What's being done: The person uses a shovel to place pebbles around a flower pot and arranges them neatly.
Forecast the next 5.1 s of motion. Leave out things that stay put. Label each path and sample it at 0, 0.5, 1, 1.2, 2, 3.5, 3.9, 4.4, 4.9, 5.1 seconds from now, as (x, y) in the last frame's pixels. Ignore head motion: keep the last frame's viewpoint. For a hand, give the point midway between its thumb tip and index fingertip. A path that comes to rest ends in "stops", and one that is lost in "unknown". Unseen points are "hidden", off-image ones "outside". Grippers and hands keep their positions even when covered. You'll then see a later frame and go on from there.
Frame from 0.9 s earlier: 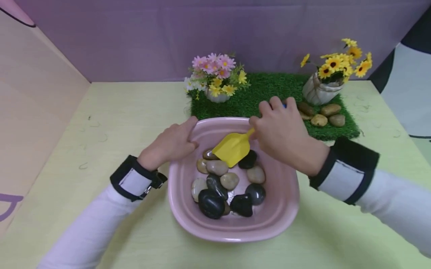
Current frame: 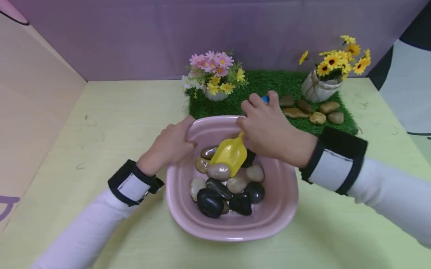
yellow toy shovel: (233, 152) (236, 142) (237, 152) (235, 153) (230, 164) (227, 172) (222, 174) (231, 173) (237, 172) (239, 174)
pinkish-gray oval pebble: (219, 172) (221, 173) (224, 177) (222, 174) (221, 180) (218, 187) (222, 185) (224, 187) (231, 185) (233, 187)
elongated dark gray pebble: (219, 188) (218, 188) (218, 188) (218, 188) (217, 192) (208, 196) (210, 193) (210, 195) (213, 195) (214, 196)
right hand: (245, 130) (253, 120) (248, 129) (248, 130) (239, 146) (238, 158) (232, 169) (240, 161) (248, 161) (250, 163)

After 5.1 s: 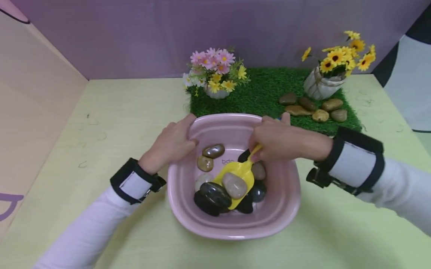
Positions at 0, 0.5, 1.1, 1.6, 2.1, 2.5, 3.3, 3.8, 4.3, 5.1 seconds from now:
yellow toy shovel: (240, 173) (235, 178) (220, 181) (228, 179) (224, 176) (228, 173) (222, 182) (226, 187) (222, 191) (238, 170)
pinkish-gray oval pebble: (234, 185) (229, 193) (217, 199) (221, 196) (218, 193) (221, 189) (215, 197) (219, 198) (228, 189) (245, 168)
elongated dark gray pebble: (215, 195) (213, 208) (212, 214) (208, 214) (205, 209) (208, 207) (204, 211) (203, 211) (205, 204) (224, 183)
right hand: (251, 161) (247, 165) (232, 166) (240, 165) (237, 161) (239, 159) (239, 170) (240, 176) (242, 176) (257, 153)

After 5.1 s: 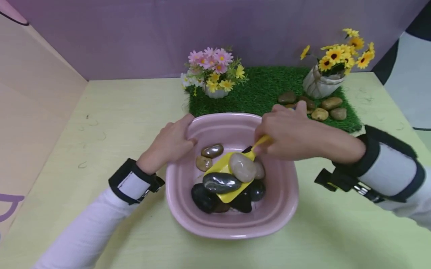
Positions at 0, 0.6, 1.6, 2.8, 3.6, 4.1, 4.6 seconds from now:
yellow toy shovel: (235, 170) (238, 184) (235, 161) (266, 104) (301, 90) (298, 95) (296, 102)
pinkish-gray oval pebble: (242, 167) (233, 194) (229, 165) (259, 106) (293, 89) (290, 95) (289, 101)
elongated dark gray pebble: (222, 182) (215, 211) (206, 176) (236, 108) (273, 86) (273, 92) (273, 98)
right hand: (254, 153) (255, 173) (254, 147) (290, 98) (324, 83) (322, 87) (319, 96)

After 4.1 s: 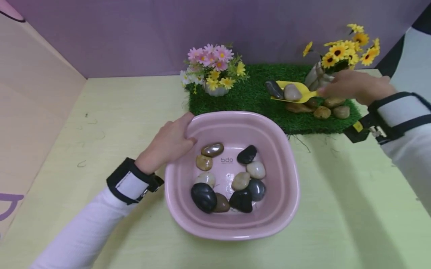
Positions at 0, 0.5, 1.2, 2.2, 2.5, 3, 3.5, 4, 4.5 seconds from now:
yellow toy shovel: (300, 93) (298, 100) (298, 101) (296, 103) (297, 101) (299, 100) (283, 99) (317, 59) hidden
pinkish-gray oval pebble: (292, 93) (291, 99) (291, 101) (277, 105) stops
elongated dark gray pebble: (275, 90) (275, 96) (269, 98) stops
right hand: (325, 85) (322, 94) (320, 105) (324, 106) (326, 96) (325, 91) (311, 87) (355, 42) unknown

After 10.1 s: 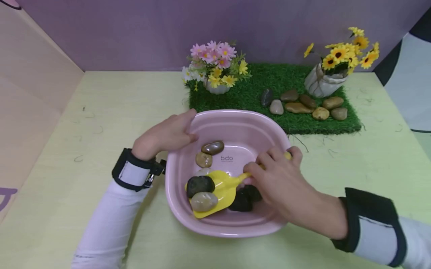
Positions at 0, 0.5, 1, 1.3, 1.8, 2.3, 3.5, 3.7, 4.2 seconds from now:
yellow toy shovel: (222, 188) (216, 185) (225, 172) (229, 181) (238, 179) (290, 92) (290, 97) (288, 101) (287, 100)
angular black pebble: (200, 186) (196, 175) (215, 158) (218, 171) (225, 167) (282, 80) (283, 89) (281, 94) (272, 99)
rounded beige pebble: (204, 201) (198, 192) (215, 173) (219, 186) (229, 181) (282, 91) (280, 96) (277, 101) (260, 103)
right hand: (243, 179) (246, 180) (255, 177) (257, 182) (260, 177) (309, 99) stops

